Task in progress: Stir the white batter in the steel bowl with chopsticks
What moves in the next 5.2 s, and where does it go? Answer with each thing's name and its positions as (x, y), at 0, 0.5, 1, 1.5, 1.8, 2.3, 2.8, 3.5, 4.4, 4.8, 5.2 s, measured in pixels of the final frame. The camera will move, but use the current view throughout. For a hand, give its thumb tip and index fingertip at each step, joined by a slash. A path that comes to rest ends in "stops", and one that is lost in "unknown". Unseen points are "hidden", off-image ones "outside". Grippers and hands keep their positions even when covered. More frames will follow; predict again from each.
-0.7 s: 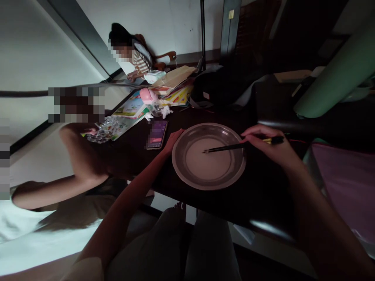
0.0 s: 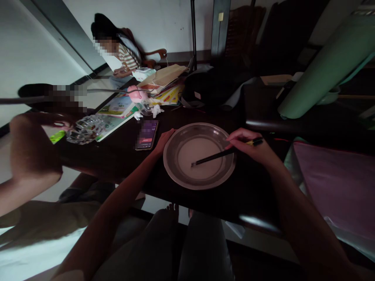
pair of black chopsticks: (227, 152) (227, 147) (231, 143) (237, 144) (227, 149) (232, 145) (240, 144) (228, 148) (233, 145) (235, 146) (241, 145)
right hand: (230, 140)/(229, 140) (230, 139)/(229, 139) (234, 135)/(233, 136) (239, 132)/(237, 133) (231, 139)/(229, 139) (235, 136)/(233, 136) (241, 132)/(238, 133) (231, 139)/(229, 139) (235, 136)/(233, 137) (236, 136)/(234, 136) (240, 134)/(237, 135)

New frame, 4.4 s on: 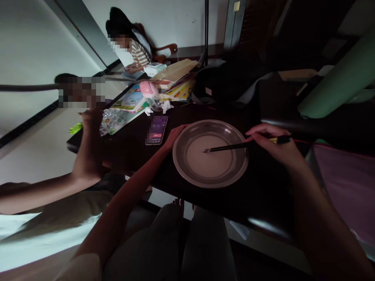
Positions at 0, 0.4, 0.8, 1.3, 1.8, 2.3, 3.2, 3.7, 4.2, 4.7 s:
pair of black chopsticks: (247, 144) (249, 145) (256, 145) (255, 148) (245, 150) (247, 146) (256, 145) (255, 147) (245, 150) (245, 148)

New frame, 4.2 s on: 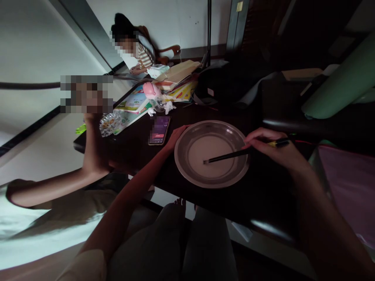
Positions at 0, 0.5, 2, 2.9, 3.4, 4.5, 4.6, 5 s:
left hand: (185, 125)/(194, 127) (186, 125)/(195, 126) (185, 125)/(194, 126) (182, 122)/(190, 123) (181, 121)/(185, 123) (184, 125)/(193, 128) stops

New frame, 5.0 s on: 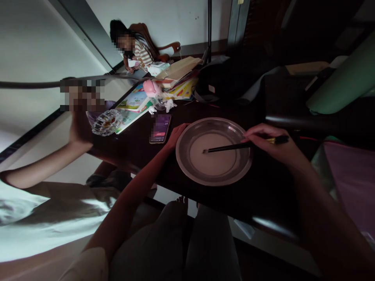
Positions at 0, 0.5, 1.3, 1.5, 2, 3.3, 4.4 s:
pair of black chopsticks: (246, 145) (250, 141) (252, 142) (257, 146) (248, 145) (250, 141) (254, 145)

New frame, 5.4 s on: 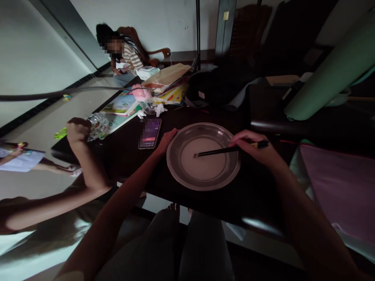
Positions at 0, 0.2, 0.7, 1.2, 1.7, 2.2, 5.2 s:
pair of black chopsticks: (231, 149) (248, 143) (245, 148) (241, 145) (240, 151) (232, 150) (232, 153)
left hand: (177, 126)/(185, 134) (177, 126)/(184, 134) (175, 127)/(183, 135) (166, 124)/(177, 130) (169, 123)/(183, 129) (174, 124)/(184, 133) unknown
right hand: (239, 138)/(236, 140) (248, 132)/(245, 133) (244, 135)/(242, 137) (244, 135)/(241, 137) (242, 136)/(240, 138) (238, 139)/(236, 141) (237, 141)/(234, 144)

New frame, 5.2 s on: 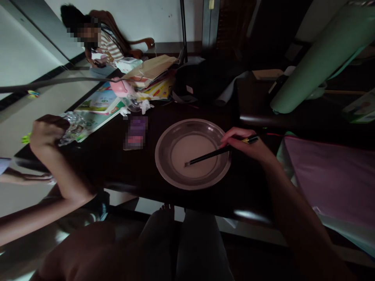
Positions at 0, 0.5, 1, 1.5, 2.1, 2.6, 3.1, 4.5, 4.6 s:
pair of black chopsticks: (223, 151) (225, 145) (230, 140) (241, 140) (228, 148) (227, 146) (226, 150) (239, 146) (234, 147)
right hand: (227, 138)/(224, 141) (232, 134)/(229, 135) (234, 129)/(232, 131) (239, 126)/(236, 128) (232, 133)/(229, 136) (233, 134)/(231, 137) (230, 136)/(228, 140) (238, 130)/(234, 129) (235, 131)/(232, 132)

